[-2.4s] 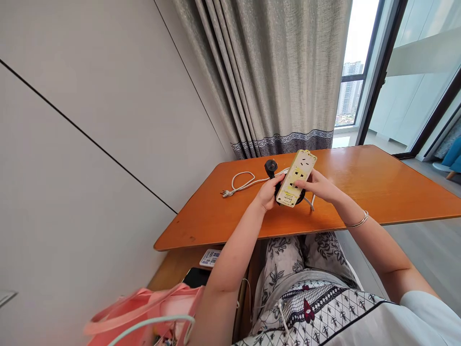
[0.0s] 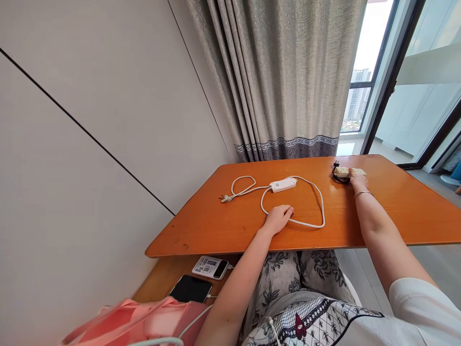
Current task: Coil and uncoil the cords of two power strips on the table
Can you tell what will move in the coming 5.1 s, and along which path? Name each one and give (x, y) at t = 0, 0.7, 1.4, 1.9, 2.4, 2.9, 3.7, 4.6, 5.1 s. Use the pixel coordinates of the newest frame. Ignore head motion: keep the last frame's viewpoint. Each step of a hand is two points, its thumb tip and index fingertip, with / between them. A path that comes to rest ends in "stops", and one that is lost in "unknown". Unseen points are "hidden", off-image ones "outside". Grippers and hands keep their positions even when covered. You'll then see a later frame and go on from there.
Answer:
white and blue power strip with white cord: (283, 185) (283, 185) (281, 185) (273, 182) (298, 198) (298, 205) (271, 192) (275, 203) (284, 213)
left hand: (292, 208)/(293, 216) (292, 210)/(293, 217) (270, 192)/(267, 192) (262, 179)/(270, 173) (278, 192)/(289, 195) (291, 200)/(299, 205) (278, 190)/(287, 184) (271, 198)/(271, 210) (275, 210)/(272, 223)
right hand: (349, 168)/(352, 174) (317, 177)/(316, 178) (279, 230)/(280, 230) (287, 239)/(290, 243) (309, 196)/(313, 203) (308, 191)/(309, 192) (288, 231)/(277, 227) (302, 234)/(317, 237) (302, 210)/(320, 211)

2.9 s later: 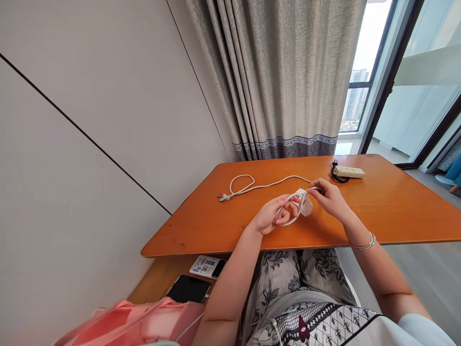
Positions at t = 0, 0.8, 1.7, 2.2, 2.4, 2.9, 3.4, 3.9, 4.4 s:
white and blue power strip with white cord: (303, 202) (277, 187) (283, 196) (290, 207) (289, 205) (281, 201) (274, 196) (266, 198) (269, 205)
left hand: (292, 198)/(300, 203) (279, 188)/(288, 183) (272, 196)/(272, 209) (276, 208)/(273, 221) (288, 210)/(287, 223) (298, 211)/(304, 207) (276, 197)/(291, 188) (266, 201)/(267, 210) (242, 213)/(245, 223)
right hand: (308, 190)/(309, 190) (288, 230)/(278, 226) (302, 233)/(317, 236) (302, 208)/(320, 210) (298, 199)/(315, 204) (294, 213)/(292, 193) (283, 247)/(273, 228) (283, 245)/(290, 253) (295, 241)/(306, 240)

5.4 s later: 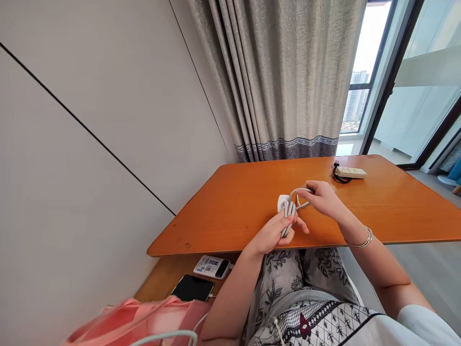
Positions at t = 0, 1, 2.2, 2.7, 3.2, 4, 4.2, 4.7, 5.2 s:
white and blue power strip with white cord: (285, 205) (255, 195) (221, 203) (251, 204) (288, 208) (270, 202) (265, 204) (278, 217) (286, 213)
left hand: (295, 214)/(294, 222) (252, 191)/(256, 206) (189, 199)/(198, 206) (230, 199)/(235, 209) (287, 221)/(291, 232) (269, 206)/(281, 216) (252, 200)/(261, 213) (232, 242)/(251, 258) (290, 238)/(291, 247)
right hand: (295, 191)/(306, 199) (293, 250)/(286, 253) (365, 197)/(366, 199) (322, 197)/(332, 204) (314, 168)/(315, 176) (285, 264)/(271, 233) (287, 276)/(266, 256) (311, 242)/(320, 245) (306, 199)/(319, 201)

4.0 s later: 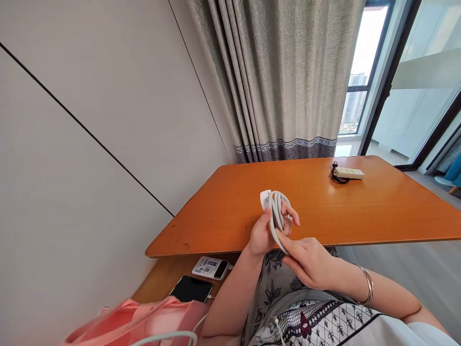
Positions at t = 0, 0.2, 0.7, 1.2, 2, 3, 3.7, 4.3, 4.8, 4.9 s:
white and blue power strip with white cord: (269, 202) (265, 203) (277, 216) (286, 213) (279, 204) (279, 207) (289, 234) (301, 251) (308, 239) (306, 238)
left hand: (269, 205)/(281, 215) (252, 199)/(261, 212) (232, 240)/(251, 256) (290, 236)/(290, 246) (304, 211)/(307, 213) (295, 200)/(306, 197) (301, 217)/(300, 194) (306, 198)/(300, 207) (303, 195)/(296, 203) (304, 198)/(297, 204)
right hand: (285, 262)/(270, 232) (287, 275)/(266, 255) (310, 241)/(319, 245) (305, 199)/(318, 201) (300, 214)/(295, 197) (294, 226)/(292, 206) (310, 220)/(303, 209) (311, 199)/(310, 182) (312, 197)/(314, 209) (312, 196)/(314, 208)

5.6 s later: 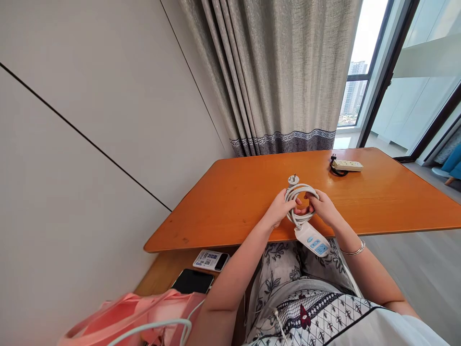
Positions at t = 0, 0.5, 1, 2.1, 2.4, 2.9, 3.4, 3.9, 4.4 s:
white and blue power strip with white cord: (312, 238) (295, 244) (300, 228) (307, 204) (309, 203) (310, 203) (311, 203) stops
left hand: (300, 203)/(296, 197) (300, 192)/(298, 203) (262, 172)/(273, 186) (298, 191)/(294, 206) (292, 186)/(292, 200) (292, 188)/(293, 199) (299, 198)/(293, 194) (297, 201)/(298, 193) (293, 201)/(300, 190)
right hand: (304, 194)/(305, 197) (301, 201)/(300, 201) (301, 237)/(292, 219) (306, 200)/(299, 194) (307, 196)/(301, 192) (308, 195)/(305, 195) (309, 196)/(308, 195) stops

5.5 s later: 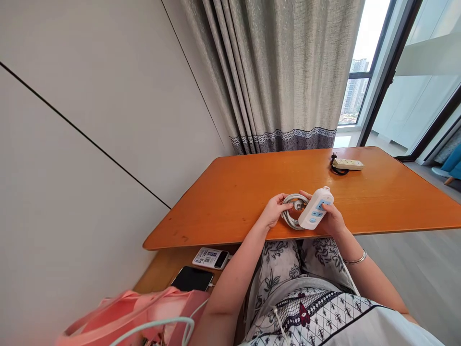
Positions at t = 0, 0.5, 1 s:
left hand: (297, 205)/(292, 200) (294, 197)/(293, 192) (290, 198)/(293, 192)

